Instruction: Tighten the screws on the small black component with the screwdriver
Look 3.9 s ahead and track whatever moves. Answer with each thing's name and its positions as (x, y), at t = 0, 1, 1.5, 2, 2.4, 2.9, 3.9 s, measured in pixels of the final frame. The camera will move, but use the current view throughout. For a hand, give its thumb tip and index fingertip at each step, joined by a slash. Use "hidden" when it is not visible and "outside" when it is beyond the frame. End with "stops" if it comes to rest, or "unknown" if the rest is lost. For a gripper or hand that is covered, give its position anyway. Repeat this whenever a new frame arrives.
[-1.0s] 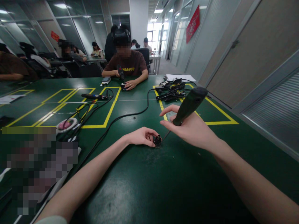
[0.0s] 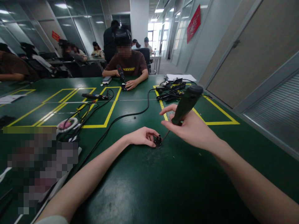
green-handled screwdriver: (182, 111) (185, 112) (180, 110) (180, 110) (180, 109) (183, 111) (200, 116)
left hand: (156, 149)/(160, 141) (156, 149)/(160, 141) (156, 149)/(160, 141) (156, 149)/(160, 141) (156, 149)/(160, 141) (158, 153)/(160, 142) (162, 154)/(161, 146)
right hand: (162, 123)/(160, 117) (162, 122)/(160, 119) (162, 121)/(161, 116) (162, 122)/(160, 118) (163, 122)/(160, 117) (164, 123)/(162, 119) (178, 130)/(176, 125)

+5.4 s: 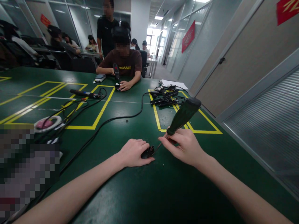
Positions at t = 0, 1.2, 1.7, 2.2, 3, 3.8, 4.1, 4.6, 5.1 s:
green-handled screwdriver: (179, 121) (179, 124) (181, 123) (178, 122) (182, 126) (179, 122) (179, 122) (177, 121) (177, 123)
right hand: (159, 138)/(163, 146) (157, 140)/(171, 149) (160, 140)/(170, 149) (160, 142)/(167, 149) (157, 141)/(169, 151) (156, 137)/(168, 148) (157, 136)/(169, 147) (157, 138)/(165, 147) (157, 141)/(163, 145)

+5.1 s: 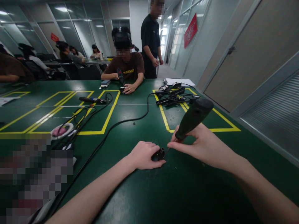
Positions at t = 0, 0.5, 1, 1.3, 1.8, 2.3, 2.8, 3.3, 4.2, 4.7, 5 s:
right hand: (168, 144)/(174, 147) (169, 144)/(166, 136) (169, 146)/(164, 133) (168, 144)/(164, 136) (169, 142)/(168, 138) (170, 140)/(166, 130) (172, 140)/(165, 132) (172, 138)/(166, 133) (173, 137)/(167, 129) stops

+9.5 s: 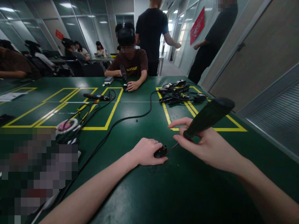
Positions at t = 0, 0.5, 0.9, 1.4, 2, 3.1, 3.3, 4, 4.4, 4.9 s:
green-handled screwdriver: (198, 124) (197, 122) (195, 122) (198, 122) (199, 124) (201, 124) (197, 122) (197, 119) (192, 120) (204, 131)
left hand: (167, 160)/(157, 154) (167, 160)/(157, 153) (167, 160)/(157, 153) (167, 160)/(157, 154) (167, 160)/(157, 153) (167, 160)/(157, 153) (167, 160)/(157, 153) (167, 160)/(158, 153) (167, 158)/(157, 152) (167, 153)/(150, 152)
right hand: (174, 136)/(169, 131) (172, 135)/(168, 131) (174, 136)/(167, 131) (174, 136)/(168, 130) (175, 137)/(168, 131) (174, 133)/(169, 131) (174, 134)/(168, 130) (177, 131)/(170, 130) (179, 132)/(173, 131) (189, 137)/(193, 137)

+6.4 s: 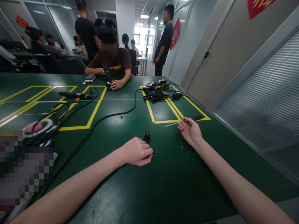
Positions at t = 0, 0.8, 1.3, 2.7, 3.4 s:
green-handled screwdriver: (185, 121) (186, 124) (188, 122) (161, 106) (158, 104)
left hand: (152, 154)/(145, 157) (140, 145)/(151, 135) (148, 145)/(145, 133) (147, 144)/(145, 135) (138, 135)/(145, 132)
right hand: (182, 117)/(186, 121) (188, 112)/(186, 124) (189, 111)/(186, 122) (146, 112)/(154, 120) (147, 115)/(149, 116)

